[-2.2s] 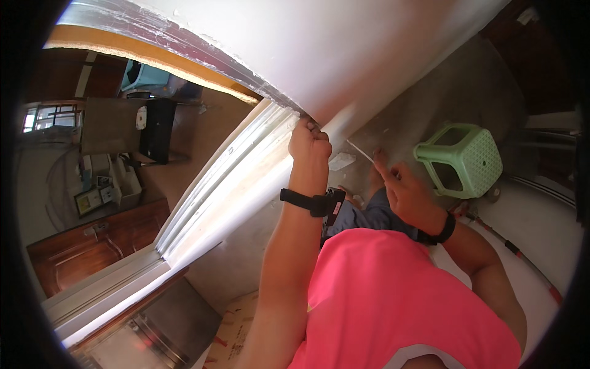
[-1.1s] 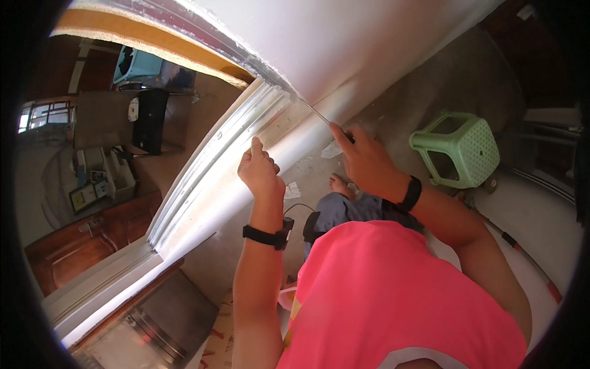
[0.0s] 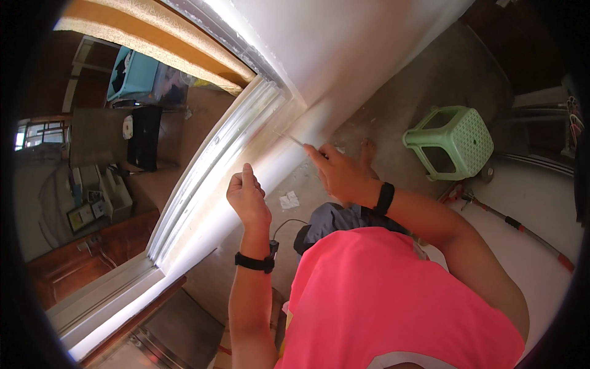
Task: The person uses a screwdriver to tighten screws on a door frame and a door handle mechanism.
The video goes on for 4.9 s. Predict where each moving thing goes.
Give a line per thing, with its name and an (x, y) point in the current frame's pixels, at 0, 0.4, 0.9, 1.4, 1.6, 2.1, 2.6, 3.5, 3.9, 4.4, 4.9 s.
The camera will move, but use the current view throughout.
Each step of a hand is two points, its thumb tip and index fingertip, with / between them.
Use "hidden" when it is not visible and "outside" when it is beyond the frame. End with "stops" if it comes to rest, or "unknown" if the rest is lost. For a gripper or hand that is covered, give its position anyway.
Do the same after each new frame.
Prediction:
screwdriver with black and orange handle: (305, 147) (317, 123) (319, 122) (319, 121) (317, 121) (317, 123) (314, 122) (306, 142) (312, 132) (322, 118) (322, 117)
left hand: (246, 165)/(250, 183) (260, 158)/(263, 163) (273, 156)/(274, 159) (310, 127)/(315, 130) (312, 121)/(319, 123) (310, 117)/(317, 123) (307, 115)/(314, 120) (301, 131)/(306, 136) (308, 128)/(312, 130) (311, 116)/(318, 118) (316, 116)/(320, 118)
right hand: (323, 169)/(309, 146) (333, 153)/(325, 125) (337, 150)/(326, 125) (337, 152)/(327, 123) (336, 153)/(326, 124) (341, 158)/(331, 128) (335, 157)/(329, 123) (320, 163)/(314, 142) (327, 153)/(324, 134) (340, 131)/(335, 116) (344, 130)/(337, 116)

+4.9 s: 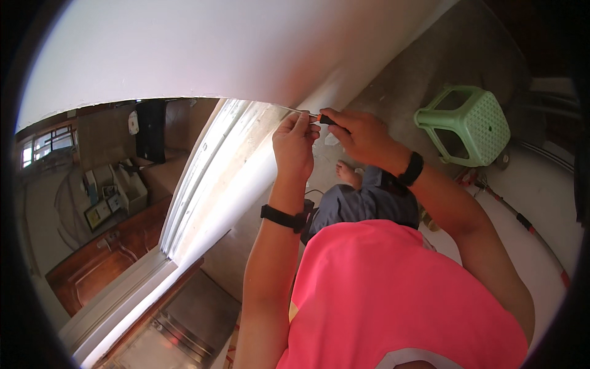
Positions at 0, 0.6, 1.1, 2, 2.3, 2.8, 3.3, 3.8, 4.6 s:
screwdriver with black and orange handle: (309, 115) (308, 119) (307, 118) (296, 126) (337, 131) (324, 135) (297, 124) (294, 121) (297, 117)
right hand: (333, 129)/(325, 114) (331, 136)/(323, 117) (329, 136)/(320, 116) (326, 144)/(315, 127) (358, 151)/(352, 137) (346, 153)/(342, 138) (314, 137)/(305, 127) (311, 134)/(304, 124) (313, 130)/(308, 117)

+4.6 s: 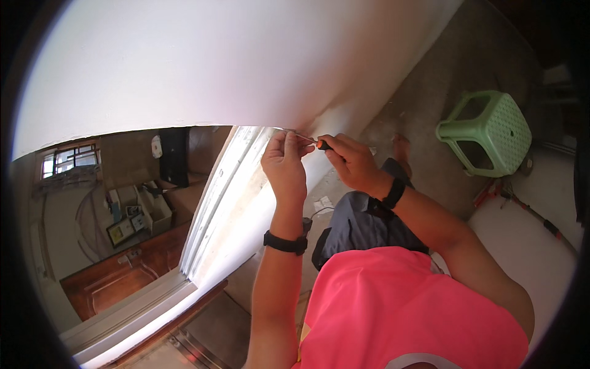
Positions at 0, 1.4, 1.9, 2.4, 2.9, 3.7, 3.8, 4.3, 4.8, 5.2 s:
screwdriver with black and orange handle: (311, 140) (292, 143) (292, 145) (285, 143) (287, 144) (285, 146) (277, 142) (272, 137) (228, 133) (220, 131)
left hand: (291, 133)/(300, 135) (268, 134)/(278, 136) (269, 135)/(278, 135) (260, 135)/(268, 134) (263, 136)/(271, 134) (261, 137)/(269, 134) (252, 138)/(259, 135) (247, 131)/(254, 128) (198, 130)/(206, 127) (154, 125)/(155, 122)
right hand: (329, 152)/(323, 140) (315, 158)/(306, 141) (316, 162)/(305, 142) (308, 158)/(297, 137) (312, 161)/(299, 140) (308, 161)/(297, 140) (301, 158)/(287, 137) (300, 160)/(285, 132) (267, 165)/(241, 126) (267, 165)/(235, 124)

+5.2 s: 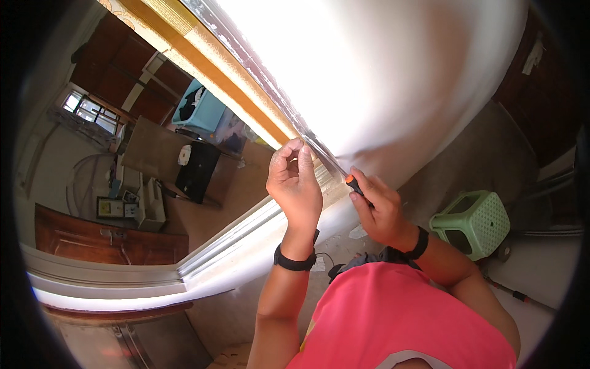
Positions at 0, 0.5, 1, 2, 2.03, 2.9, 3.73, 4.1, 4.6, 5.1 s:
screwdriver with black and orange handle: (341, 170) (346, 170) (329, 179) (351, 178) (350, 180) (361, 206) (382, 219) (430, 198) (447, 197) (464, 190)
left hand: (307, 147)/(304, 145) (324, 153)/(327, 156) (303, 163)/(309, 165) (310, 163)/(310, 158) (309, 165)/(308, 160) (320, 235)/(313, 221) (355, 208)/(351, 196) (291, 124)/(286, 119) (261, 65)/(259, 67) outside
right hand: (356, 195)/(354, 169) (359, 191)/(357, 167) (352, 192)/(344, 170) (365, 208)/(356, 184) (365, 209)/(356, 185) (373, 225)/(364, 206) (398, 235)/(389, 219) (447, 217)/(440, 202) (464, 219)/(460, 203) (482, 216)/(477, 199)

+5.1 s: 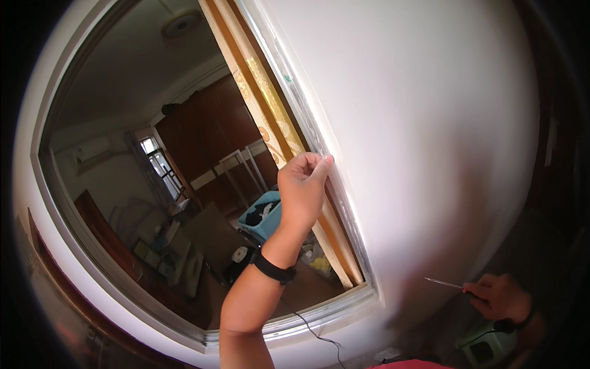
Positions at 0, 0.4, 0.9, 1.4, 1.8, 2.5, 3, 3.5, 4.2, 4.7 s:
screwdriver with black and orange handle: (458, 287) (481, 222) (401, 158) (321, 91) (331, 116) (329, 117) (336, 137) (333, 138) (379, 276) (399, 328)
left hand: (327, 158)/(328, 165) (296, 99)/(297, 109) (282, 57)/(282, 67) (272, 63)/(280, 63) (300, 102)/(304, 106) (304, 102)/(305, 105) (297, 104)/(306, 112) (337, 141)/(315, 140) (348, 200)/(348, 199) (343, 327)/(335, 336)
right hand: (473, 302)/(467, 290) (498, 245)/(495, 223) (440, 203)/(427, 164) (353, 136)/(341, 94) (367, 167)/(346, 126) (363, 168)/(344, 125) (367, 188)/(351, 146) (353, 189)/(349, 145) (395, 295)/(387, 274) (416, 332)/(406, 325)

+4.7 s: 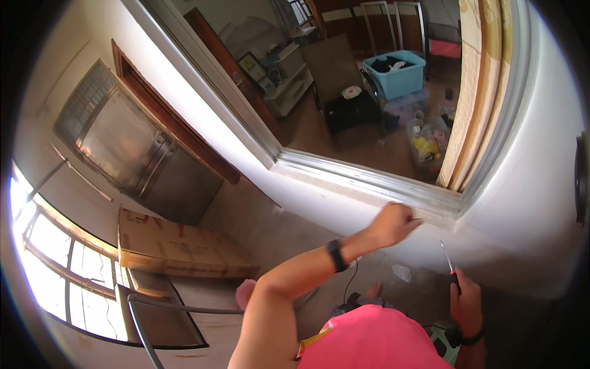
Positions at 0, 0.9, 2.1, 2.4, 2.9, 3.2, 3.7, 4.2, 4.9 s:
screwdriver with black and orange handle: (451, 268) (366, 228) (305, 208) (302, 207) (265, 203) (225, 202) (168, 211) (117, 203) (90, 250)
left hand: (420, 221)/(406, 225) (282, 257)/(283, 258) (249, 222)/(249, 221) (240, 214)/(240, 213) (219, 221)/(219, 221) (201, 231)/(202, 232) (185, 260)/(187, 261) (176, 266)/(176, 268) (180, 269)/(180, 270)
right hand: (455, 286)/(457, 271) (375, 241)/(372, 228) (309, 213)/(310, 208) (305, 210)/(306, 200) (269, 205)/(269, 196) (229, 201)/(226, 194) (172, 207)/(167, 205) (122, 203)/(119, 203) (91, 246)/(86, 245)

